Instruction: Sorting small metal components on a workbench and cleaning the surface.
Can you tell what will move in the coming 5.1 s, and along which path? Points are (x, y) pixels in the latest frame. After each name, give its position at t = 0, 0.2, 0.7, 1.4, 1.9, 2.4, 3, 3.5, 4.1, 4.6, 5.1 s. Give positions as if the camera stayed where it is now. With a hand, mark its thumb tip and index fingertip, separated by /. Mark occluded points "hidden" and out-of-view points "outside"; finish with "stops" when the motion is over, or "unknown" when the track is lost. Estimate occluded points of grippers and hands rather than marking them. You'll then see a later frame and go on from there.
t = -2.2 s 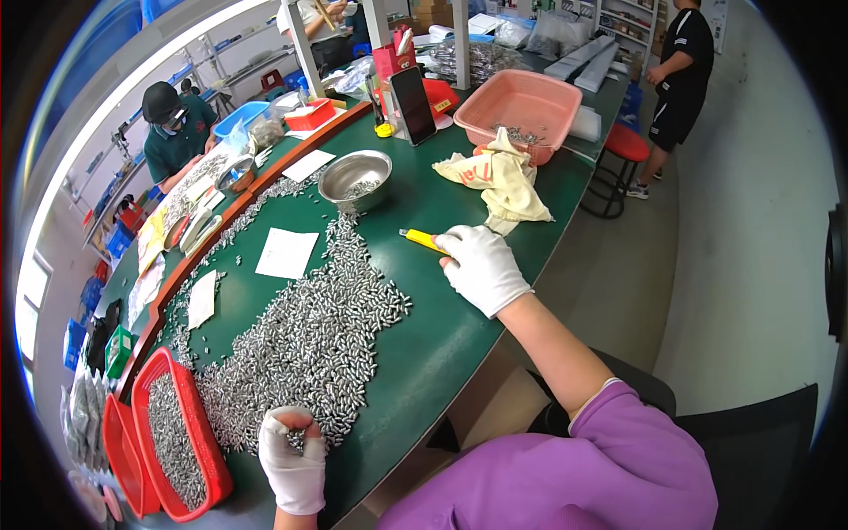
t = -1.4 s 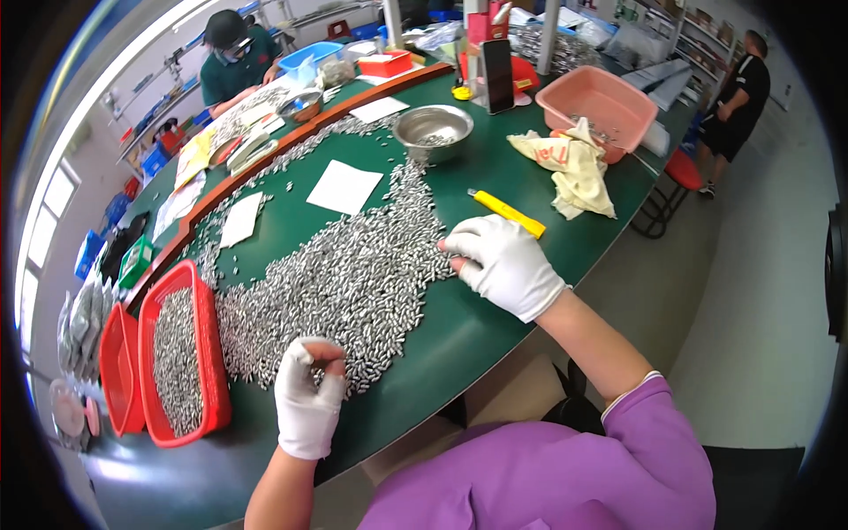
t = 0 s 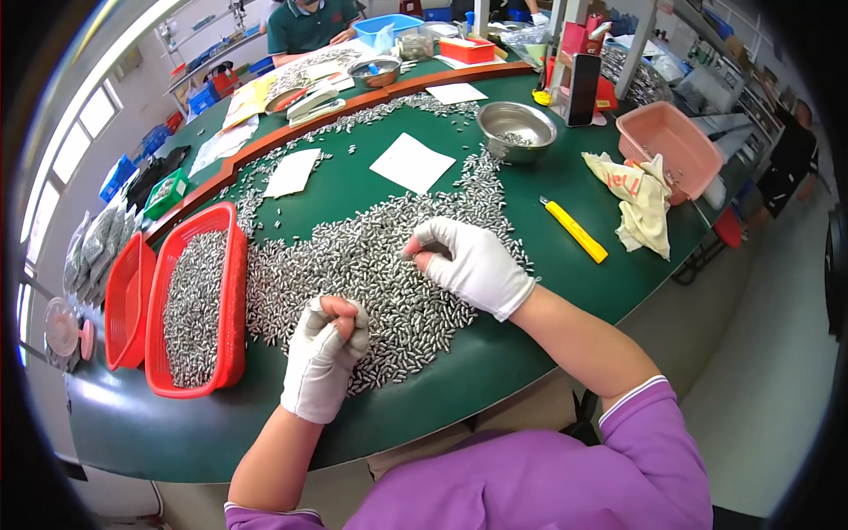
pale yellow printed cloth: (636, 199) (636, 199) (636, 199) (636, 199) (636, 199) (636, 199) (636, 199) (636, 199) (636, 199) (604, 217) (616, 218)
pink plastic basket: (669, 150) (669, 150) (669, 150) (669, 150) (669, 150) (669, 150) (669, 150) (671, 149) (631, 157) stops
left hand: (348, 320)/(344, 311) (346, 323)/(344, 314) (327, 319)/(317, 304) (306, 292)/(310, 286) (323, 364)/(303, 313) (325, 347)/(303, 302) (327, 348)/(315, 305) (335, 363)/(326, 319) (337, 365)/(325, 314) (284, 450)/(275, 422) (188, 432)/(177, 423)
right hand: (417, 259)/(411, 252) (425, 248)/(417, 240) (410, 245)/(408, 232) (455, 212)/(455, 192) (658, 261)/(654, 252) (650, 255)/(643, 250) (655, 233)/(670, 215) (684, 193)/(700, 200) (670, 204)/(705, 204) (619, 220)/(643, 181) (564, 332)/(565, 317)

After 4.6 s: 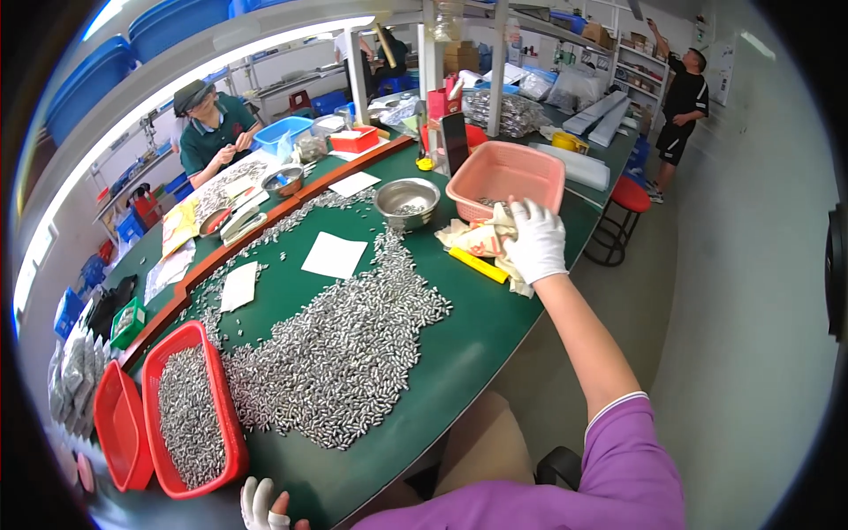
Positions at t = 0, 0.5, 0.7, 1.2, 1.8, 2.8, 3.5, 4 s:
pale yellow printed cloth: (494, 242) (491, 212) stops
empty red plastic basket: (122, 425) (122, 425) (122, 425) (129, 457) hidden hidden hidden hidden
red basket filled with metal parts: (192, 409) (192, 409) (192, 409) (192, 409) (192, 409) (189, 417) (193, 427) (172, 428)
left hand: (302, 517)/(285, 493) outside/(198, 529) (164, 515)/(130, 498) (147, 525)/(139, 519) unknown
right hand: (507, 239)/(515, 199) (491, 342)/(489, 332) (518, 331)/(512, 318) (532, 310)/(526, 298) (527, 314)/(519, 304) (238, 482)/(212, 471) (250, 482)/(240, 471) (205, 389)/(187, 382)

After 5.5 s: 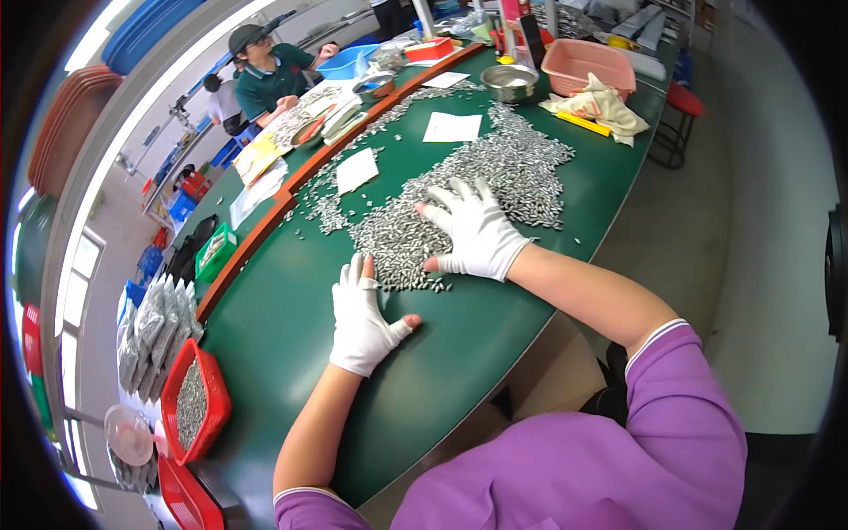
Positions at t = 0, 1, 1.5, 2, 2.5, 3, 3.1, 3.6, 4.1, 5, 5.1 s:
heap of small metal components: (411, 242) (404, 246) (385, 275) (353, 311) (327, 338) (332, 326) (332, 326) (329, 326) (328, 348) (304, 364) (303, 366)
left hand: (419, 320)/(365, 255) (420, 284)/(364, 227) (406, 311)/(364, 244) (373, 343)/(330, 274) (348, 371)/(304, 306) (268, 301)/(266, 288) (273, 302)/(275, 285) (289, 312)/(292, 289) (274, 328)/(279, 307) (262, 334)/(273, 310) (258, 335)/(271, 311)
right hand: (424, 266)/(420, 200) (422, 284)/(415, 214) (388, 298)/(377, 241) (352, 328)/(340, 277) (325, 356)/(313, 309) (357, 245)/(359, 206) (359, 255)/(359, 216) (322, 311)/(314, 276) (303, 340)/(290, 308) (320, 394)/(289, 341) (318, 396)/(287, 342)

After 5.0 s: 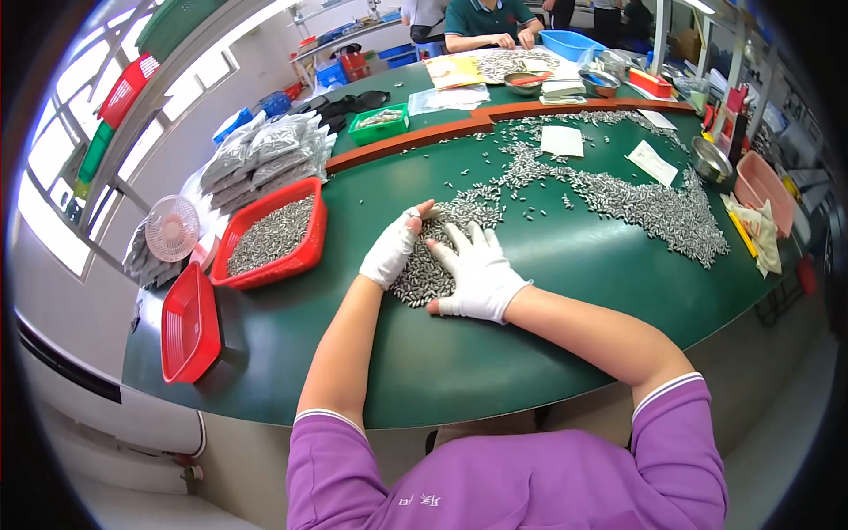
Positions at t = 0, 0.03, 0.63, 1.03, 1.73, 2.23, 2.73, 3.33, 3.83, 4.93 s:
pale yellow printed cloth: (758, 232) (758, 232) (758, 232) (758, 232) (758, 232) (758, 232) (758, 232) (758, 229) (751, 232) (600, 72)
heap of small metal components: (424, 269) (421, 269) (407, 266) (427, 255) (402, 265) (389, 269) (385, 279) (400, 265) stops
left hand: (420, 216)/(433, 203) (416, 214)/(431, 202) (377, 200)/(409, 191) (397, 212)/(412, 200) (375, 208)/(395, 199) (371, 210)/(391, 209) (341, 207)/(370, 206) (315, 203)/(346, 199) (305, 209)/(334, 205) (398, 184)/(385, 132)
right hand: (433, 305)/(435, 239) (428, 305)/(432, 240) (405, 287)/(414, 229) (452, 254)/(466, 208) (388, 265)/(408, 223) (375, 266)/(397, 229) (378, 245)/(396, 212) (740, 240)/(758, 230) (749, 247)/(751, 244) (617, 131)/(628, 101)

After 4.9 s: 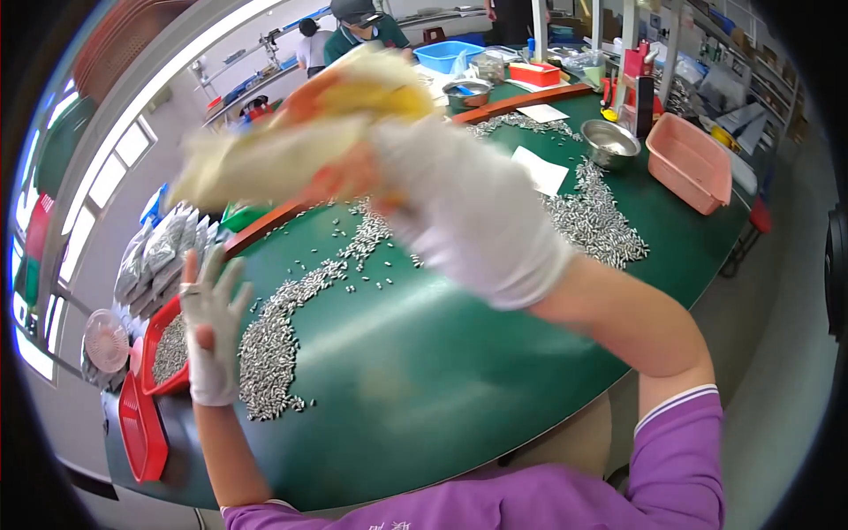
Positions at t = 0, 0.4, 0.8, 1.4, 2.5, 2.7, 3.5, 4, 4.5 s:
pale yellow printed cloth: (318, 132) (226, 288) (132, 326) (90, 345) (116, 322) (129, 321) (163, 386) (160, 380) (158, 380)
pink plastic basket: (689, 163) (689, 163) (689, 163) (689, 163) (684, 159) (680, 164) (327, 190) (281, 210) (247, 228)
steel bowl: (610, 143) (610, 143) (594, 140) (360, 162) (249, 244) stops
left hand: (183, 338)/(193, 257) (190, 301)/(205, 276) (118, 338)/(121, 322) (81, 361)/(78, 341) (101, 340)/(106, 319) (115, 333)/(118, 315) (150, 395)/(152, 376) (149, 389)/(151, 372) (151, 385)/(151, 371)
right hand: (387, 189)/(385, 145) (408, 207)/(387, 171) (594, 159)/(595, 152) (380, 194)/(364, 180) (675, 174)/(675, 160) (679, 184)/(676, 184) (409, 207)/(399, 206) (325, 237)/(323, 239) (297, 266)/(273, 245)

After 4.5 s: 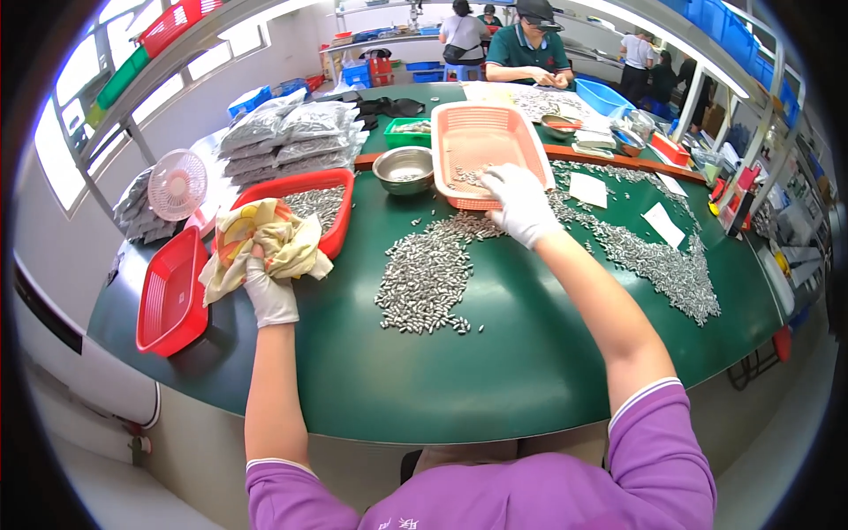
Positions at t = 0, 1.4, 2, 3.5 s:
pale yellow printed cloth: (265, 242) (329, 245) (362, 298) (353, 289)
pink plastic basket: (489, 152) (474, 195) stops
left hand: (252, 244)/(254, 230) (311, 232)/(319, 218) (354, 302)/(353, 274) (349, 292)/(358, 269)
right hand: (495, 207)/(485, 178) (657, 361)/(652, 358) (670, 381)/(664, 373) (656, 350)/(652, 351)

